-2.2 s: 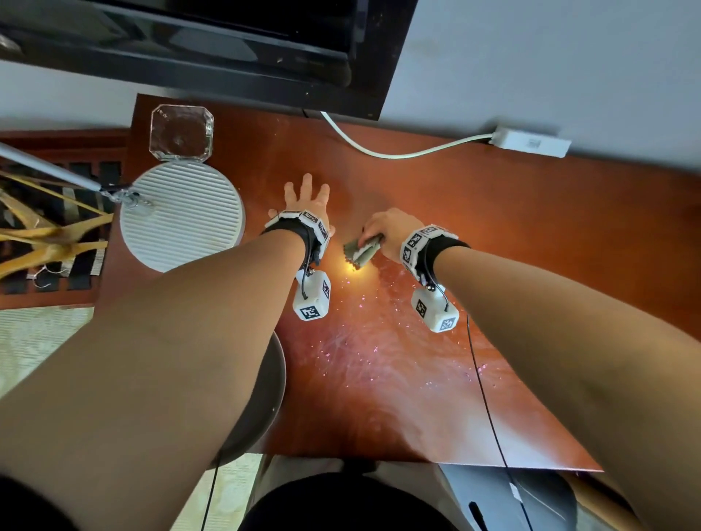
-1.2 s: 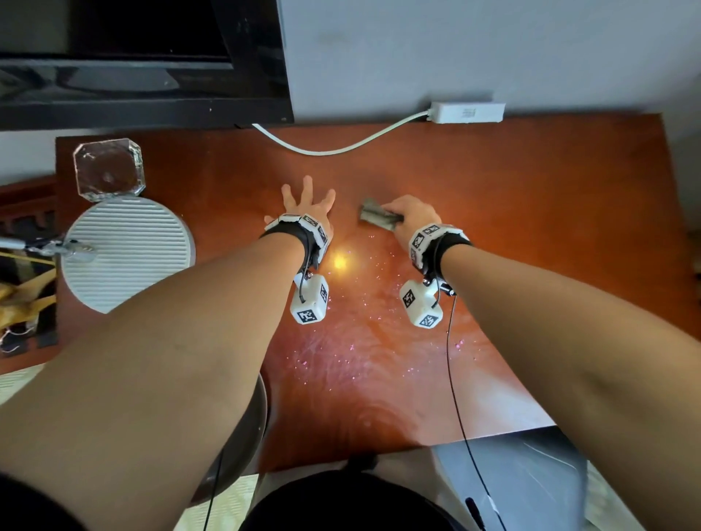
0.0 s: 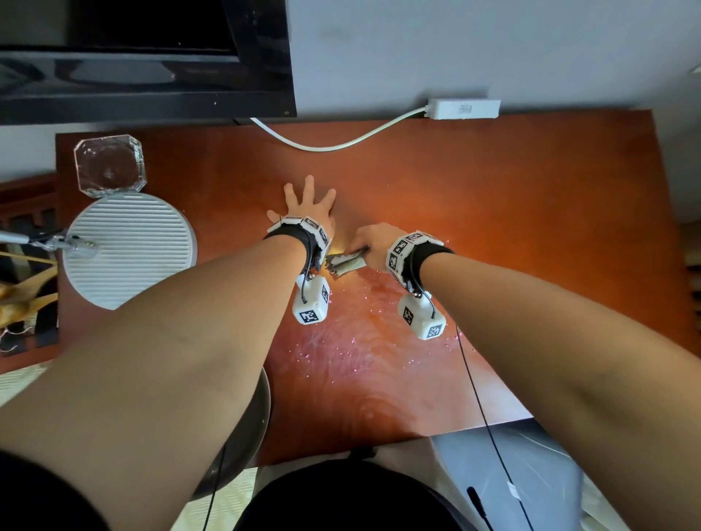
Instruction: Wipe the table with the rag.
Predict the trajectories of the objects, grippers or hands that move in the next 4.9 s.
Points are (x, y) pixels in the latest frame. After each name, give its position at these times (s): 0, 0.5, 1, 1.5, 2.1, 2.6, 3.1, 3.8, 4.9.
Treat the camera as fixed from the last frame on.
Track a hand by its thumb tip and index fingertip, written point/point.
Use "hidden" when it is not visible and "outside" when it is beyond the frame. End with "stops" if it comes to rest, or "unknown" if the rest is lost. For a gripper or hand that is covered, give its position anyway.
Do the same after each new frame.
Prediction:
folded gray-green rag: (346, 263) (444, 213) (460, 230) (420, 244) (532, 275) (473, 263) (477, 272) (467, 273) (419, 255)
left hand: (324, 220)/(333, 191) (378, 218)/(382, 194) (384, 225)/(398, 203) (390, 230)/(402, 206) (429, 242)/(441, 215) (429, 244)/(441, 219) (413, 241)/(439, 219) (405, 254)/(442, 221) (348, 233)/(353, 203)
right hand: (368, 253)/(349, 260) (457, 223)/(441, 212) (477, 242)/(460, 223) (443, 244)/(419, 240) (537, 299)/(532, 282) (486, 276)/(476, 260) (490, 279)/(475, 269) (473, 287)/(472, 266) (428, 273)/(421, 259)

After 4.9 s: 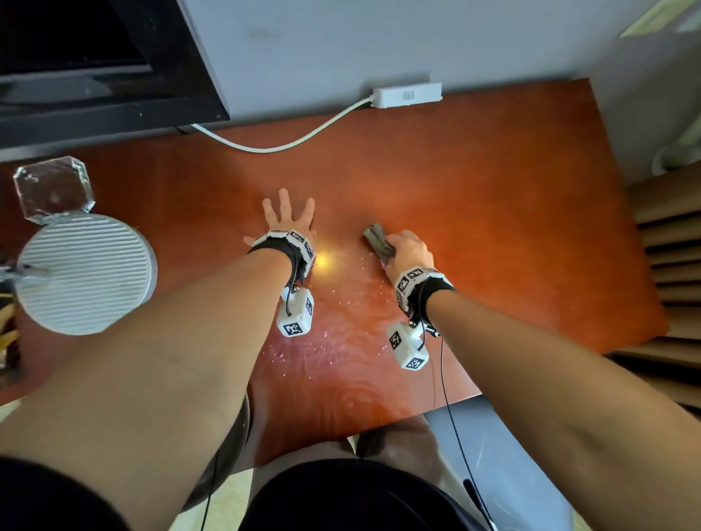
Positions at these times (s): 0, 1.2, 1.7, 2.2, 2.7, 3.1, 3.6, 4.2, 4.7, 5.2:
folded gray-green rag: (379, 243) (337, 260) (336, 206) (295, 265) (298, 232) (265, 261) (280, 300) (247, 318) (276, 345) (243, 359)
left hand: (309, 230)/(310, 200) (290, 248)/(308, 204) (247, 259)/(249, 230) (223, 308)/(228, 251) (223, 314)/(228, 252) (226, 313)/(229, 251) (238, 323)/(217, 285) (228, 365)/(206, 304) (225, 355)/(209, 309) (206, 365)/(197, 316)
right hand: (389, 260)/(382, 246) (356, 257)/(336, 251) (356, 217)/(339, 206) (315, 257)/(290, 260) (313, 230)/(309, 240) (286, 258)/(264, 257) (298, 286)/(283, 295) (270, 303)/(244, 313) (283, 321)/(268, 341) (259, 344)/(229, 354)

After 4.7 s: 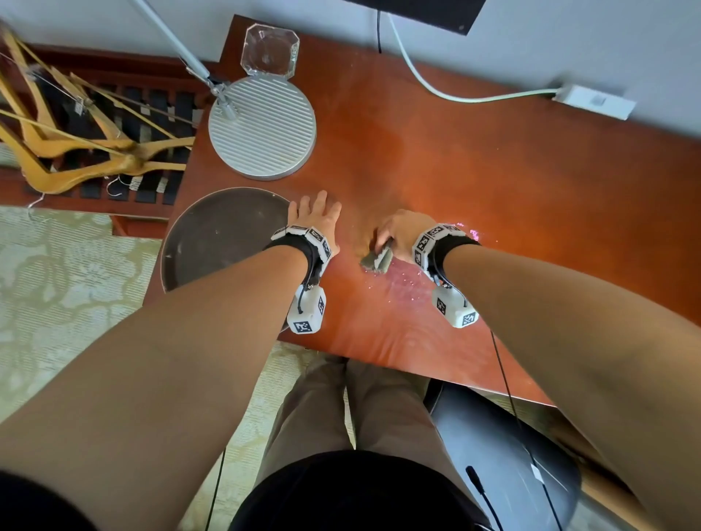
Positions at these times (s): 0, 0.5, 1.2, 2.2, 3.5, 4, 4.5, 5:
folded gray-green rag: (379, 258) (344, 256) (347, 275) (404, 240) (437, 230) (511, 217) (443, 223) (492, 206)
left hand: (330, 247)/(335, 203) (313, 246)/(323, 204) (313, 259)/(339, 218) (367, 239)/(380, 208) (377, 232)/(401, 203) (386, 230)/(420, 196) stops
right hand: (395, 241)/(374, 252) (364, 251)/(335, 247) (366, 261)/(343, 266) (423, 238)/(408, 238) (460, 219)/(442, 222) (525, 232)/(516, 211) (449, 235)/(441, 220) (489, 205)/(483, 211)

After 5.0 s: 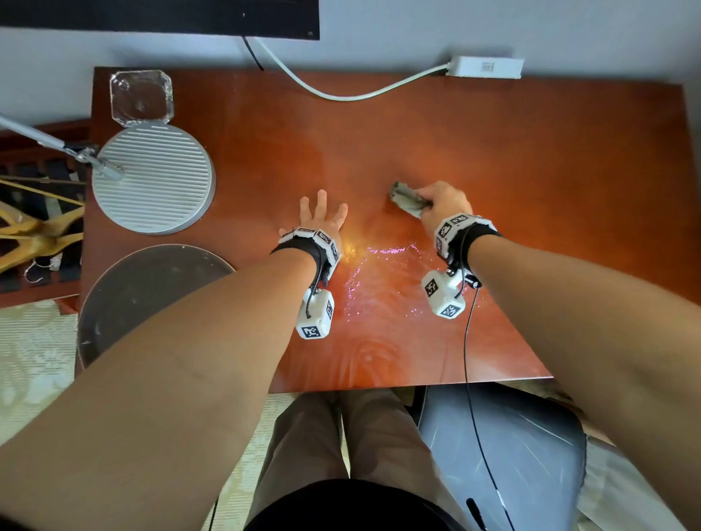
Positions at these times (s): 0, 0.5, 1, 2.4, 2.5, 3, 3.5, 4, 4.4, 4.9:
folded gray-green rag: (409, 199) (379, 244) (437, 233) (452, 252) (475, 239) (425, 247) (463, 255) (533, 290) (512, 290) (461, 282)
left hand: (315, 254)/(343, 206) (316, 253)/(345, 206) (369, 234)/(381, 213) (381, 251)/(417, 222) (380, 252)/(417, 222) (387, 251)/(417, 221) (399, 248)/(421, 224) (405, 262)/(445, 240) stops
right hand: (405, 200)/(403, 206) (398, 250)/(377, 238) (447, 241)/(435, 233) (456, 259)/(449, 252) (480, 248)/(476, 235) (438, 261)/(422, 240) (467, 259)/(460, 249) (545, 319)/(539, 291) (522, 318)/(515, 290) (471, 299)/(459, 280)

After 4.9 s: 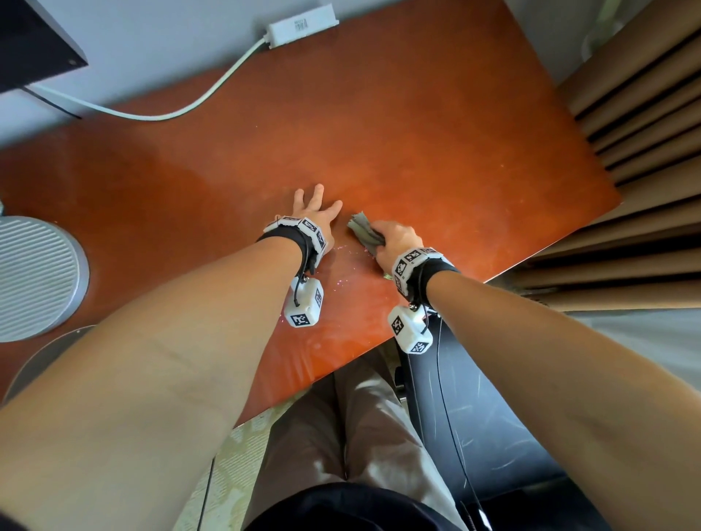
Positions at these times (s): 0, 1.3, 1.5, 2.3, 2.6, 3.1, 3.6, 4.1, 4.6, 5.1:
folded gray-green rag: (367, 235) (338, 239) (325, 250) (299, 248) (293, 269) (267, 241) (269, 288) (327, 241) (369, 241) (310, 262)
left hand: (308, 241)/(338, 203) (263, 259)/(269, 231) (256, 262)/(256, 240) (244, 279)/(251, 232) (234, 277)/(250, 235) (220, 289)/(235, 252) (221, 287)/(232, 246) (231, 288)/(242, 255) (237, 291)/(243, 254) (227, 306)/(245, 255)
right hand: (382, 247)/(365, 235) (359, 254)/(338, 234) (347, 259)/(321, 245) (320, 245)/(299, 250) (311, 260)/(296, 266) (288, 241)/(267, 243) (284, 271)/(265, 286) (350, 248)/(328, 242) (386, 262)/(376, 251) (326, 273)/(314, 266)

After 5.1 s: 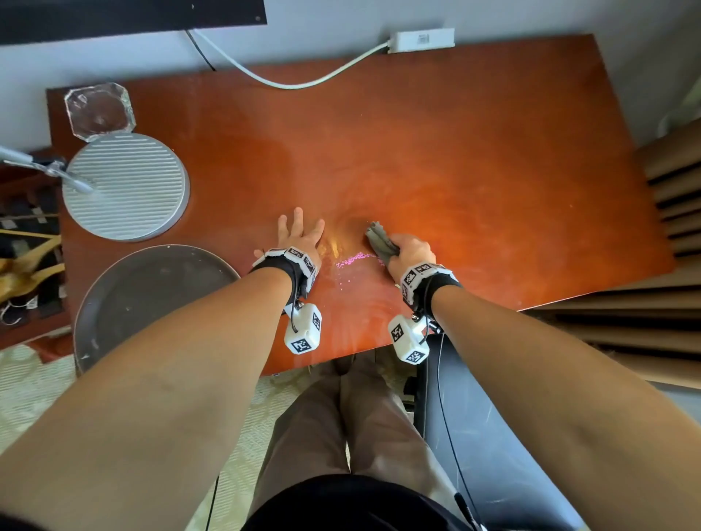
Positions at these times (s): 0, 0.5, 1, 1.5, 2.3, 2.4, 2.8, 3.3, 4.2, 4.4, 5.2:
folded gray-green rag: (381, 243) (393, 223) (355, 239) (346, 260) (400, 247) (391, 249) (340, 266) (364, 235) (341, 282) (391, 265) (326, 307)
left hand: (295, 263)/(321, 223) (315, 284)/(316, 235) (311, 299)/(316, 240) (313, 299)/(316, 240) (318, 310)/(316, 239) (318, 310)/(317, 240) (319, 309)/(317, 240) (306, 319)/(303, 251) (305, 322)/(304, 253) (305, 329)/(305, 258) (301, 329)/(302, 272)
right hand: (394, 257)/(384, 248) (408, 239)/(396, 226) (371, 239)/(358, 239) (369, 256)/(349, 260) (415, 272)/(406, 242) (406, 272)/(394, 246) (356, 275)/(341, 260) (385, 252)/(364, 234) (363, 282)/(341, 276) (405, 275)/(393, 258) (341, 307)/(328, 305)

